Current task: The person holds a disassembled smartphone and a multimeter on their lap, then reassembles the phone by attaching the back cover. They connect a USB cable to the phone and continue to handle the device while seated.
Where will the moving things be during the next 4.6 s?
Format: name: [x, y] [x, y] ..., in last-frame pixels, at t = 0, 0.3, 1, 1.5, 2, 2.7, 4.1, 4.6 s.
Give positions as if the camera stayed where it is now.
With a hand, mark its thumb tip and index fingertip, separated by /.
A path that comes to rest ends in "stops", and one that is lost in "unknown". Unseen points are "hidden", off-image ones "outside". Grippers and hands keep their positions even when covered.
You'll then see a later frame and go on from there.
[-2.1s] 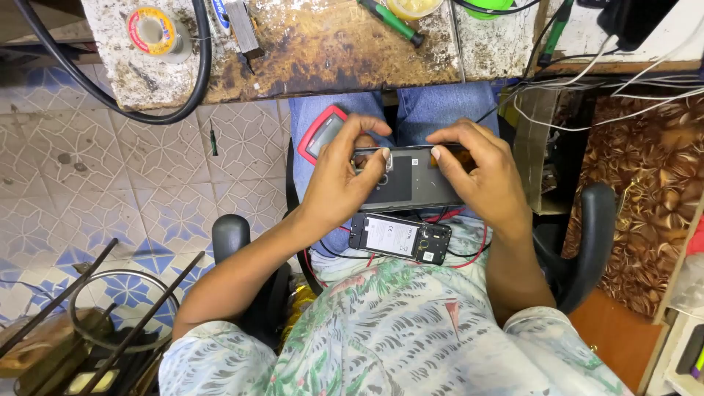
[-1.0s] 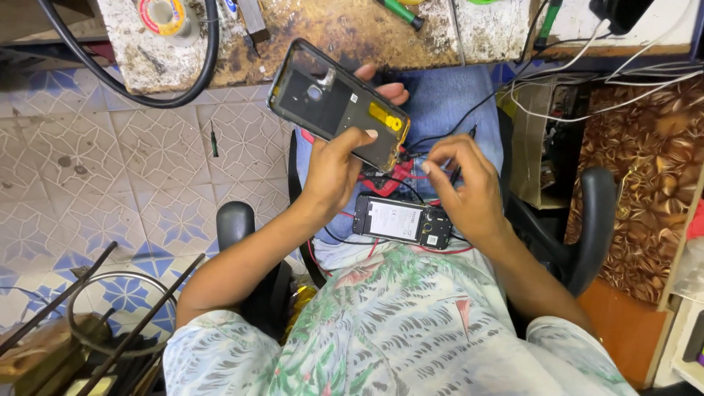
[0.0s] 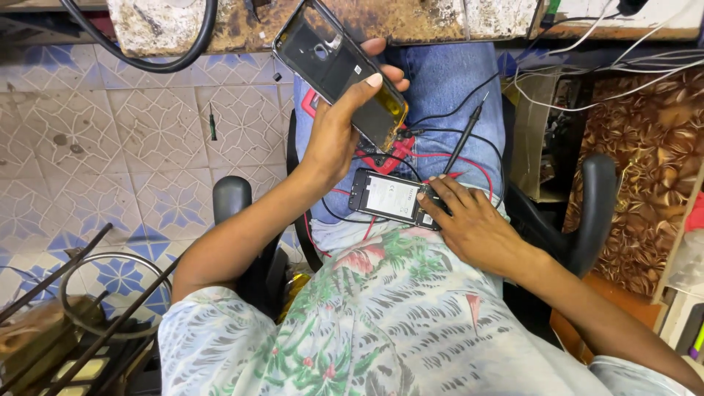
phone back cover: [341, 75] [342, 72] [355, 79] [368, 85] [375, 90] [369, 88] [353, 87] [354, 88]
black smartphone body: [396, 199] [394, 198] [499, 177] [471, 195] [487, 192] [447, 85] [384, 80] [382, 80]
left hand: [375, 79]/[380, 46] [372, 72]/[381, 44] [375, 64]/[391, 47] [385, 69]/[404, 57] [389, 74]/[412, 65] [371, 72]/[401, 63] [374, 69]/[390, 60] [375, 68]/[389, 62]
right hand: [443, 228]/[422, 198] [405, 220]/[423, 199] [493, 197]/[494, 158] [485, 193]/[482, 184] [531, 178]/[501, 141] [474, 142]/[494, 76] [405, 129]/[411, 79] [400, 129]/[403, 79]

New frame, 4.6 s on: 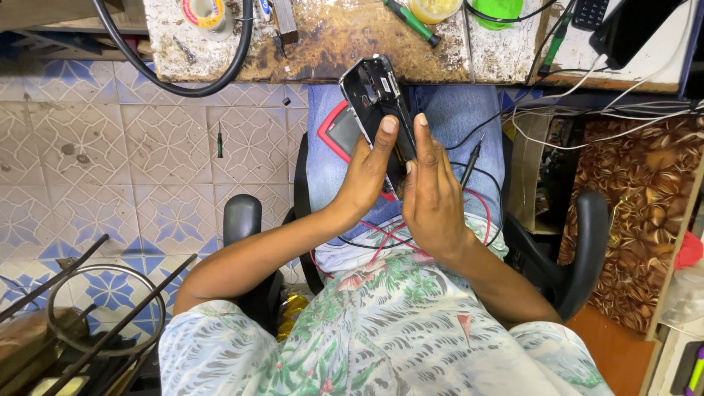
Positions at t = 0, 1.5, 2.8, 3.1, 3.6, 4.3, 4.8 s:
black smartphone body: [396, 119] [367, 118] [398, 144] [396, 147] [393, 155] [414, 178] [428, 172]
left hand: [393, 109]/[403, 103] [383, 125]/[396, 91] [405, 135]/[423, 121] [383, 124]/[401, 103] [369, 122]/[383, 114] [411, 154]/[438, 141] [416, 145]/[434, 117]
right hand: [411, 163]/[417, 120] [423, 155]/[416, 151] [422, 164]/[423, 175] [413, 173]/[417, 177] [406, 181]/[412, 171] [437, 176]/[435, 174] [463, 158]/[454, 157]

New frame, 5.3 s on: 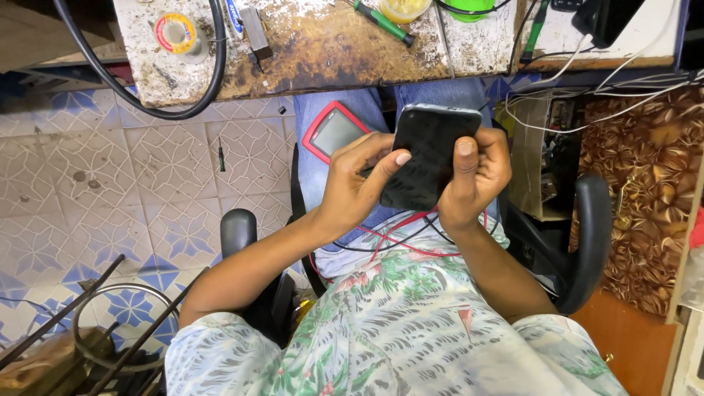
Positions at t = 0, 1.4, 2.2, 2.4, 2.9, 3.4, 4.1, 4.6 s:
black smartphone body: [429, 156] [481, 111] [392, 55] [364, 88] [337, 133] [338, 131] [339, 128] [347, 130]
left hand: [404, 155]/[410, 147] [421, 170]/[430, 159] [379, 140]/[389, 123] [350, 137]/[369, 106] [278, 115]/[373, 107] [269, 123]/[371, 90] [273, 126]/[375, 80] [286, 124]/[384, 86]
right hand: [468, 135]/[460, 142] [544, 96]/[528, 116] [422, 140]/[420, 123] [409, 164]/[404, 143] [374, 206]/[377, 183] [377, 199]/[377, 180] [380, 185]/[375, 170] [380, 179]/[376, 173]

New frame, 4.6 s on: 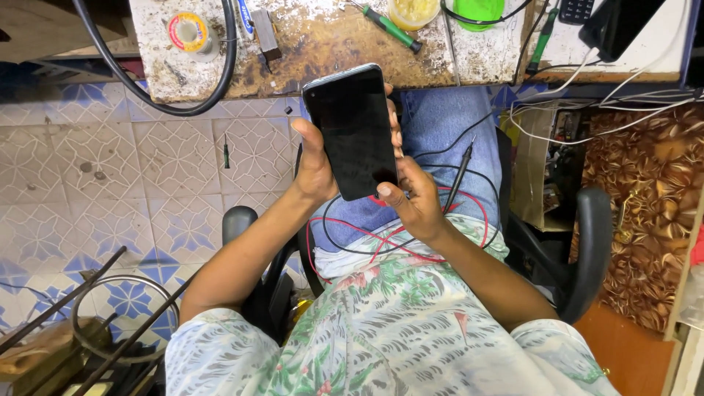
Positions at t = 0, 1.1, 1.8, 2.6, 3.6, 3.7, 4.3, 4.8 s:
black smartphone body: [353, 132] [350, 129] [354, 132] [360, 143] [364, 161] stops
left hand: [294, 124]/[391, 91] [293, 121]/[379, 73] [300, 125]/[393, 89] [379, 142]/[394, 112] [358, 161]/[376, 157] [357, 158]/[375, 156] [370, 154]/[379, 152] [382, 148]/[402, 130]
right hand: [383, 182]/[380, 176] [381, 188]/[376, 177] [382, 183]/[379, 182] [396, 172]/[388, 162] [396, 173]/[391, 166] [391, 170]/[388, 162] [391, 168]/[392, 160] [393, 162]/[395, 156]

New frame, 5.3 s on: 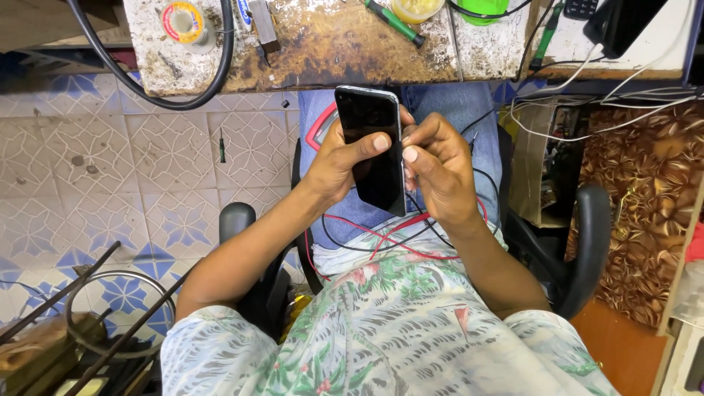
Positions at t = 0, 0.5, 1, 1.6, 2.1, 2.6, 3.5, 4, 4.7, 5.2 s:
black smartphone body: [373, 148] [372, 143] [333, 97] [326, 110] [327, 113] [316, 109] [305, 104] [304, 104] [319, 102] [321, 102]
left hand: [398, 146]/[412, 118] [394, 129]/[404, 106] [295, 75]/[348, 69] [272, 76]/[330, 60] [272, 80]/[332, 65] [262, 81]/[316, 62] [257, 87]/[304, 53] [260, 92]/[308, 53] [263, 112]/[351, 55] [265, 111]/[354, 55]
right hand: [409, 152]/[410, 147] [410, 143]/[409, 136] [361, 193]/[368, 173] [372, 183]/[382, 183] [376, 168]/[386, 172] [383, 171]/[389, 162] [373, 168]/[380, 169] [367, 174]/[377, 175] [361, 175]/[374, 177] [361, 175]/[374, 178]

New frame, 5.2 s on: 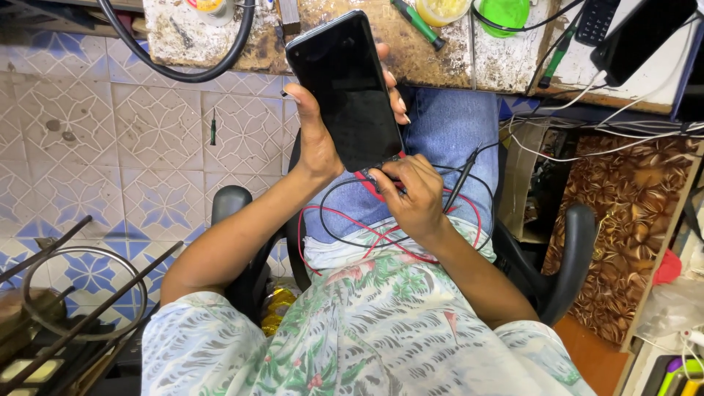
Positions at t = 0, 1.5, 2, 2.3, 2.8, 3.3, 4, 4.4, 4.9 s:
black smartphone body: [347, 91] [362, 111] [361, 114] [364, 116] [371, 118] [375, 121] [378, 122] [375, 123] [365, 129]
left hand: [291, 93]/[385, 49] [312, 102]/[405, 85] unknown
right hand: [372, 171]/[384, 175] [417, 110]/[406, 106] [407, 117]/[403, 114] [410, 116]/[408, 116] [416, 114]/[413, 113] [417, 117]/[412, 116] [418, 117]/[412, 114] [420, 120]/[417, 119] [406, 138]/[403, 130]

